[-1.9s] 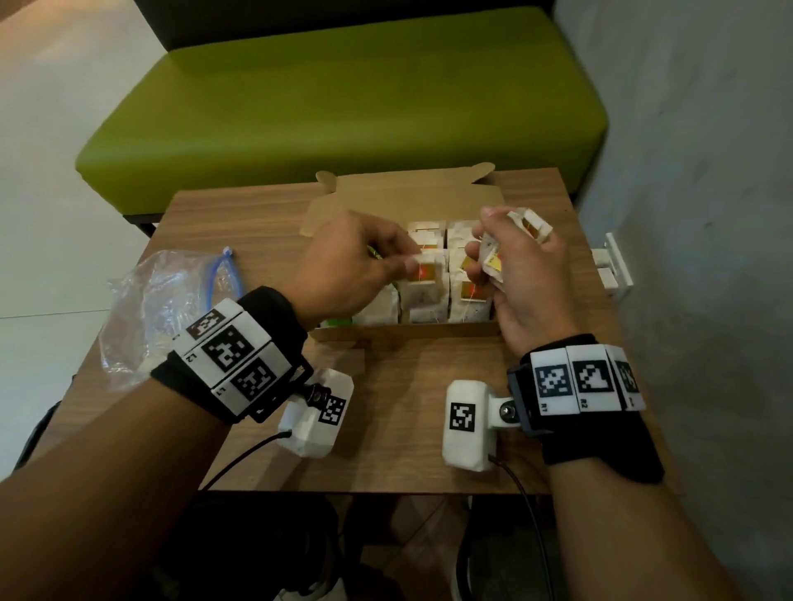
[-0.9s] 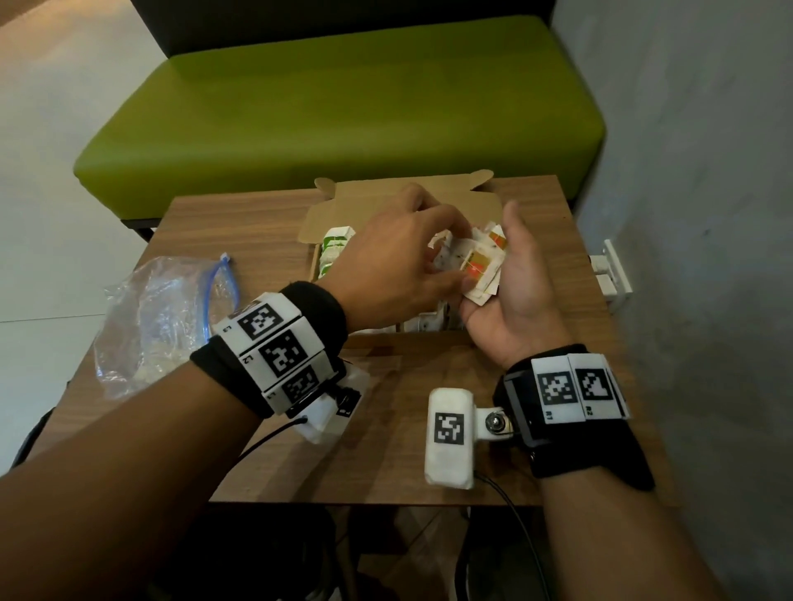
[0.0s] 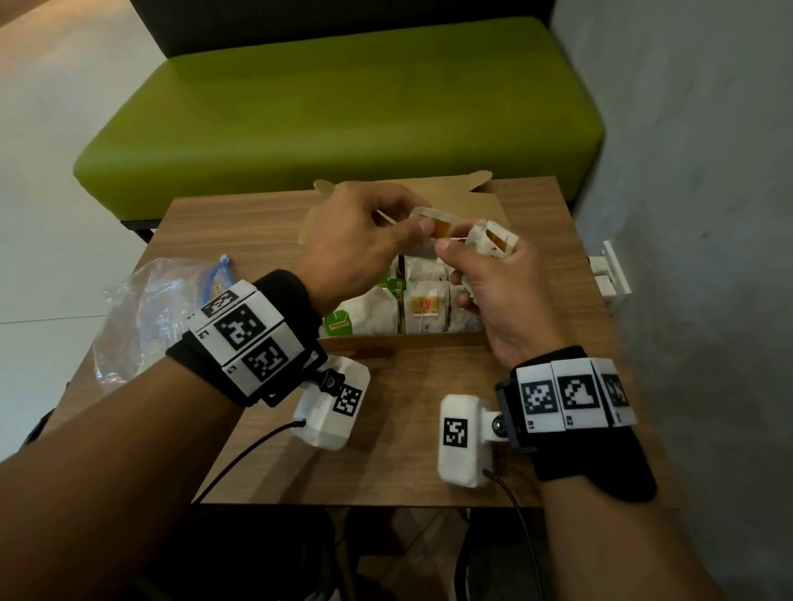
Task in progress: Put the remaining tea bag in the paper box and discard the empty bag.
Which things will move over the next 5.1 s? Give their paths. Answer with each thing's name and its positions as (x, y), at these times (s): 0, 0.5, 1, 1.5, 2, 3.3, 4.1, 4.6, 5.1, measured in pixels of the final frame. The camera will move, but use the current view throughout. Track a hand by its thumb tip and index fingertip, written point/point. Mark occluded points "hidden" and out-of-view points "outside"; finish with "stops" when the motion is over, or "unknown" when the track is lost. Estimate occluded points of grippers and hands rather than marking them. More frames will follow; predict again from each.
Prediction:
bunch of orange-tagged tea bags: (492, 240) (524, 249) (523, 256) (507, 255) (546, 248) (529, 259) (527, 259) (497, 255) (472, 262)
tea bag with orange tag: (435, 227) (456, 263) (454, 294) (427, 303) stops
left hand: (434, 216)/(434, 223) (450, 242)/(446, 249) (466, 290)/(465, 292) (470, 214)/(463, 226) (476, 323)/(471, 270) (486, 293)/(463, 248) (432, 320)/(433, 246) (481, 238)/(457, 216) (449, 238)/(428, 229)
right hand: (438, 244)/(449, 237) (497, 219)/(491, 228) (529, 200)/(495, 228) (523, 201)/(485, 229) (509, 240)/(524, 232) (494, 272)/(500, 255) (493, 276)/(497, 260) (527, 193)/(479, 230) (485, 189)/(443, 217)

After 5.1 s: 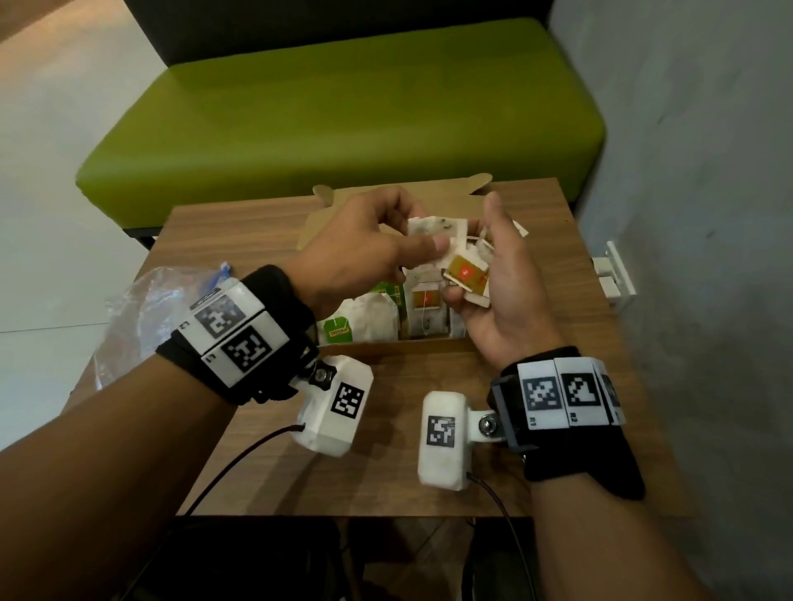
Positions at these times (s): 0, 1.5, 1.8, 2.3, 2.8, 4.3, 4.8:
bunch of orange-tagged tea bags: (473, 266) (496, 238) (501, 228) (475, 233) (488, 232) (498, 221) (485, 233)
tea bag with orange tag: (434, 237) (418, 262) (419, 259) (407, 256) (416, 251) (419, 243) (407, 234)
left hand: (449, 243)/(428, 234) (428, 254)/(411, 275) (430, 261)/(408, 273) (406, 228)/(408, 246) (402, 228)/(406, 217) (420, 224)/(426, 219) (398, 219)/(404, 191)
right hand: (485, 192)/(443, 222) (438, 239)/(443, 230) (436, 235)/(447, 218) (411, 238)/(416, 238) (436, 236)/(443, 225) (444, 222)/(453, 214) (428, 238)/(430, 232)

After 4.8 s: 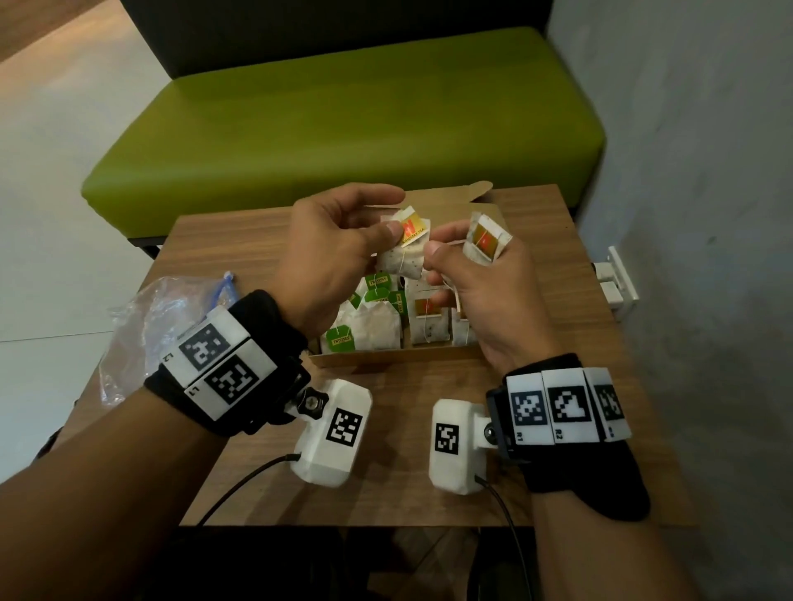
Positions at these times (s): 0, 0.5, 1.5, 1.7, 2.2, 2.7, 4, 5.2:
bunch of orange-tagged tea bags: (486, 242) (487, 238) (472, 251) (480, 253) (503, 278) (485, 272) hidden hidden
tea bag with orange tag: (408, 243) (416, 249) (420, 241) (427, 243) (436, 320) (429, 328) (429, 328) hidden
tea bag with orange tag: hidden hidden hidden hidden hidden hidden (500, 249) (480, 252)
left hand: (399, 228)/(404, 201) (395, 228)/(417, 209) (426, 227)/(420, 213) (424, 238)/(425, 231) (436, 315)/(430, 313) (433, 296)/(420, 278) (432, 223)/(431, 221) (462, 291)/(465, 284)
right hand: (429, 247)/(431, 241) (433, 240)/(431, 231) (420, 253)/(418, 249) (429, 255)/(430, 253) (504, 213)/(472, 238) (514, 214)/(451, 236) (443, 247)/(450, 243) (478, 267)/(500, 212)

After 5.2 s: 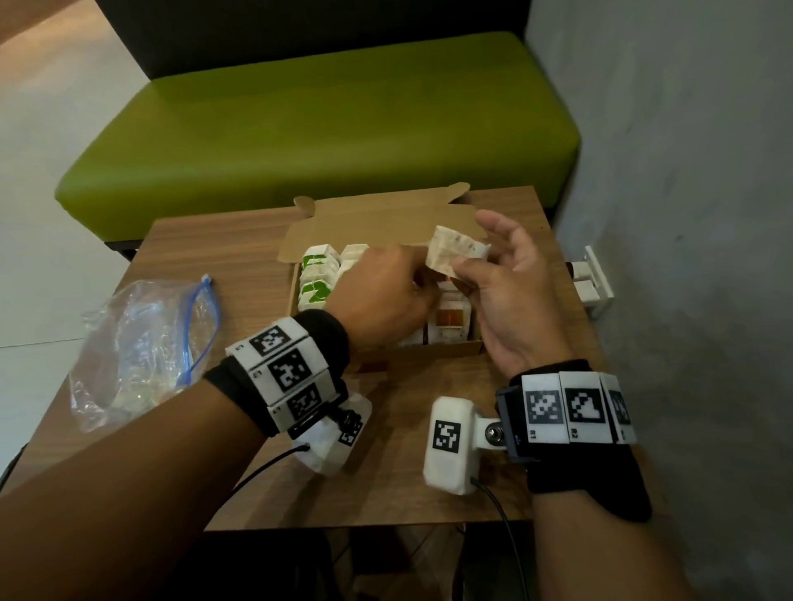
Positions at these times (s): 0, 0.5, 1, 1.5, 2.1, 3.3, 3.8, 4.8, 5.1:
clear zip bag with blue seal: (143, 347) (143, 347) (143, 347) (143, 347) (143, 347) (143, 347) (143, 347) (120, 361) (123, 373)
tea bag with orange tag: (455, 252) (426, 243) (409, 221) (399, 240) (357, 268) (399, 322) (410, 319) (402, 320) (402, 320)
tea bag with orange tag: hidden hidden hidden hidden hidden hidden hidden (157, 400) (143, 422)
left hand: (439, 290)/(441, 283) (407, 222)/(409, 228) (403, 211)/(406, 210) (393, 207)/(414, 207) (365, 275)/(362, 274) (396, 327)/(390, 315) (408, 334)/(405, 304) (103, 333)/(116, 312) (106, 385)/(84, 351)
right hand: (453, 266)/(473, 212) (445, 243)/(444, 232) (439, 240)/(432, 230) (421, 249)/(419, 236) (382, 316)/(397, 332) (403, 348)/(416, 321) (430, 329)/(426, 311) (207, 348)/(187, 353) (177, 359)/(166, 365)

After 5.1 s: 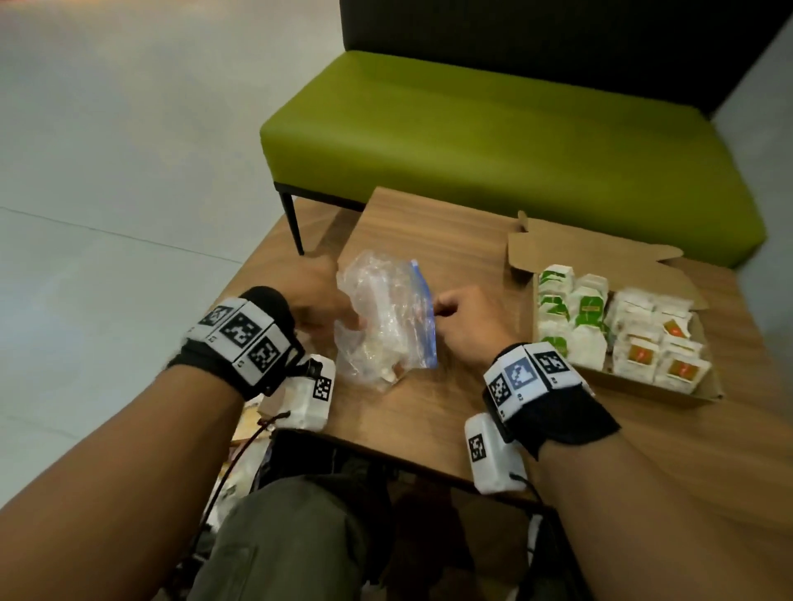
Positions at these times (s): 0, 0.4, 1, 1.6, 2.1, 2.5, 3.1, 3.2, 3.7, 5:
clear zip bag with blue seal: (385, 320) (385, 321) (394, 317) (392, 283) stops
tea bag with orange tag: (382, 364) (371, 369) (442, 315) (543, 237) (637, 234) (659, 253) (623, 251) (619, 250) (674, 253) (625, 270)
left hand: (369, 324)/(340, 287) (357, 330)/(343, 308) (339, 315)/(342, 310) (524, 214)/(501, 205) (635, 213)/(633, 222) (626, 261)/(662, 198) (622, 248)/(629, 258) (621, 248)/(625, 240) (682, 221)/(688, 220) (634, 234)/(626, 249)
right hand: (422, 322)/(415, 325) (386, 362)/(394, 359) (419, 339)/(416, 331) (524, 256)/(520, 241) (626, 269)/(613, 266) (657, 278)/(655, 293) (657, 296)/(658, 292) (648, 304)/(656, 298) (634, 280)/(633, 268) (640, 301)/(654, 277)

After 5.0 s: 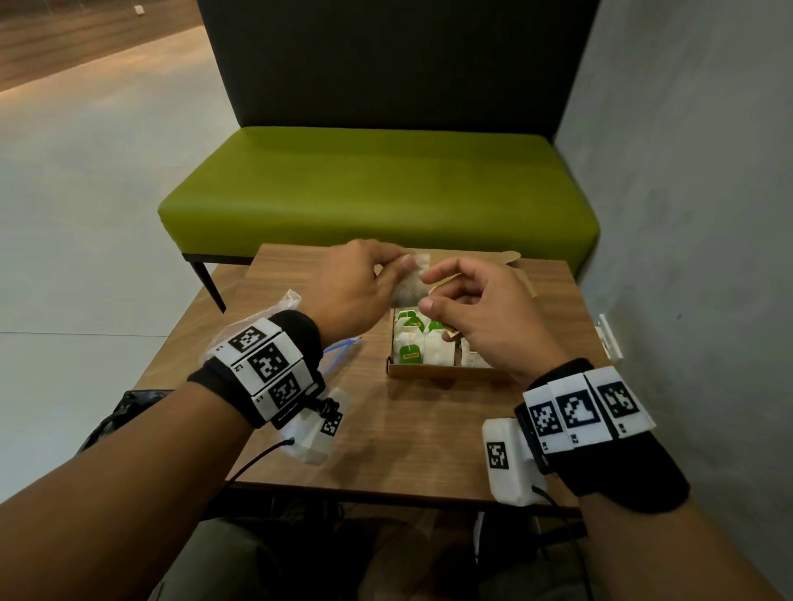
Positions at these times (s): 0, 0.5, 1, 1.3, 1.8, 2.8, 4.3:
tea bag with orange tag: (410, 280) (419, 315) (428, 321) (454, 307) (518, 337) (507, 345) (515, 352)
left hand: (411, 252)/(417, 263) (412, 285)/(426, 288) (427, 294)/(441, 300) (464, 297)/(463, 294) (522, 335)/(520, 330) (506, 336)/(508, 331) (474, 294)/(460, 291)
right hand: (419, 302)/(425, 282) (430, 297)/(421, 277) (421, 293)/(435, 274) (463, 285)/(463, 283) (543, 342)/(541, 330) (521, 366)/(517, 375) (541, 346)/(541, 343)

